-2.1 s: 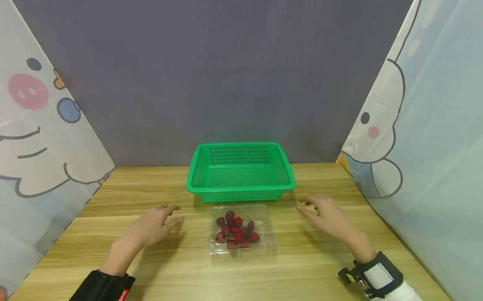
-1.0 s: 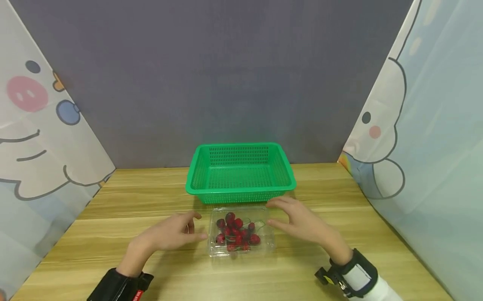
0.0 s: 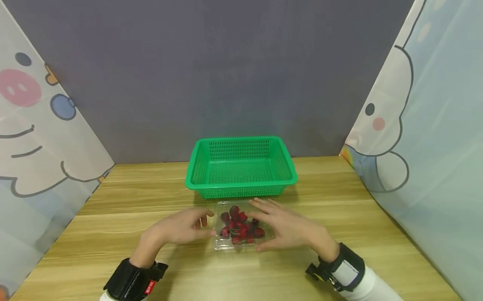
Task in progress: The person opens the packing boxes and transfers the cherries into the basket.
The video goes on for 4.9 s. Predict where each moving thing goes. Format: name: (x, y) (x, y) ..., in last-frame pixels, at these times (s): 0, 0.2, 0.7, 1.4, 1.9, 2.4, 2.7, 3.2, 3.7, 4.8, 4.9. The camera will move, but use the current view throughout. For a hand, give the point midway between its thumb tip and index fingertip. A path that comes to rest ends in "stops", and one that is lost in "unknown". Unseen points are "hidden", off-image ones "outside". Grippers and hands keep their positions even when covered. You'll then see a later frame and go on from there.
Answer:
left hand: (212, 228) (213, 229) (215, 233) (218, 225) (217, 223) (218, 222) (219, 223) (219, 224) (222, 228) (223, 225) (220, 223)

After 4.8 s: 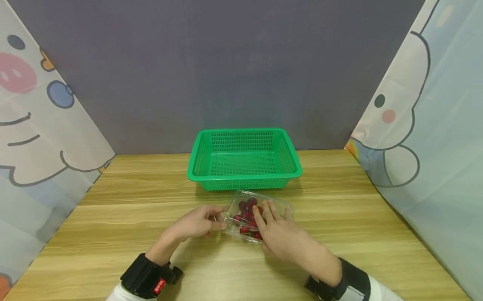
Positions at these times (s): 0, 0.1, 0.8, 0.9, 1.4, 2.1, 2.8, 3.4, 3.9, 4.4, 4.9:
clear plastic clamshell box: (253, 218) (251, 220) (246, 224) (246, 224) (246, 226) stops
left hand: (225, 219) (222, 218) (216, 218) (216, 218) (214, 219) (211, 218) (210, 214) (209, 212) (208, 214) (208, 212) (207, 208)
right hand: (258, 229) (258, 226) (247, 225) (247, 224) (251, 218) (265, 200) (279, 196) (290, 198) (299, 198) (307, 207) (309, 218)

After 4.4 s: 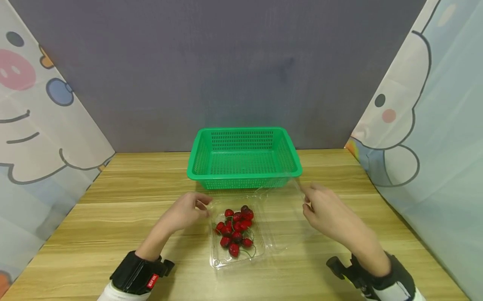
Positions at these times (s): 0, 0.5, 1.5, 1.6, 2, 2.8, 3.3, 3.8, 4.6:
left hand: (208, 210) (207, 207) (205, 205) (205, 205) (206, 203) (215, 199) (225, 200) (223, 200) (223, 204)
right hand: (306, 206) (309, 218) (305, 231) (302, 233) (298, 231) (269, 209) (246, 217) (234, 223) (237, 218)

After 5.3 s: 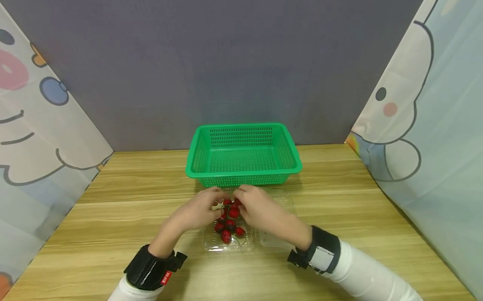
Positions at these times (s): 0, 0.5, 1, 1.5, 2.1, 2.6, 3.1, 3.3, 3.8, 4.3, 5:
bunch of red cherries: (236, 207) (238, 201) (246, 186) (257, 170) (268, 156) (274, 153) (278, 155) (280, 156) (275, 168) stops
left hand: (225, 208) (227, 212) (235, 219) (243, 224) (243, 224) (244, 213) (243, 216) (242, 217) (243, 218) (243, 219) (243, 213)
right hand: (235, 205) (238, 199) (245, 183) (255, 166) (267, 149) (273, 147) (277, 148) (278, 150) (279, 153) (280, 155) (279, 158)

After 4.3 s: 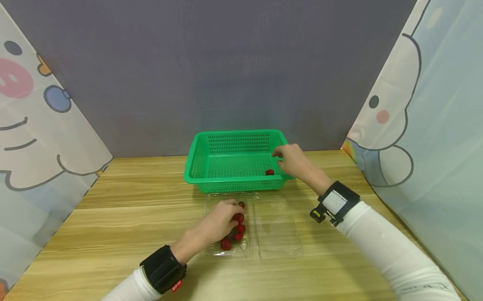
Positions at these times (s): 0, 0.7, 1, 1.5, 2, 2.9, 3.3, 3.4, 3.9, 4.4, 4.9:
bunch of red cherries: (237, 221) (236, 217) (235, 214) (234, 204) (231, 195) (229, 182) (229, 178) (229, 176) (220, 170) (215, 166) (211, 163)
left hand: (240, 223) (240, 217) (239, 214) (235, 204) (231, 193) (227, 180) (227, 175) (226, 173) (218, 166) (212, 163) (209, 160)
right hand: (276, 159) (275, 163) (274, 164) (267, 168) (259, 182) (233, 224) (232, 241) (232, 242) (234, 247) (237, 247) (238, 247)

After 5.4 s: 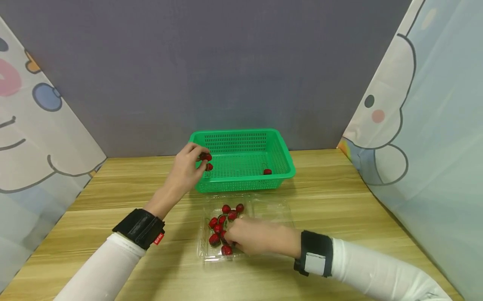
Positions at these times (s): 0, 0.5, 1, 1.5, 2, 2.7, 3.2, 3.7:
bunch of red cherries: (207, 161) (206, 160) (204, 166) (215, 174) stops
bunch of red cherries: (228, 246) (230, 248) (231, 250) (235, 249) (239, 246) (239, 234) (245, 213) hidden
right hand: (238, 252) (239, 254) (238, 254) (236, 253) (237, 249) (236, 232) (241, 211) unknown

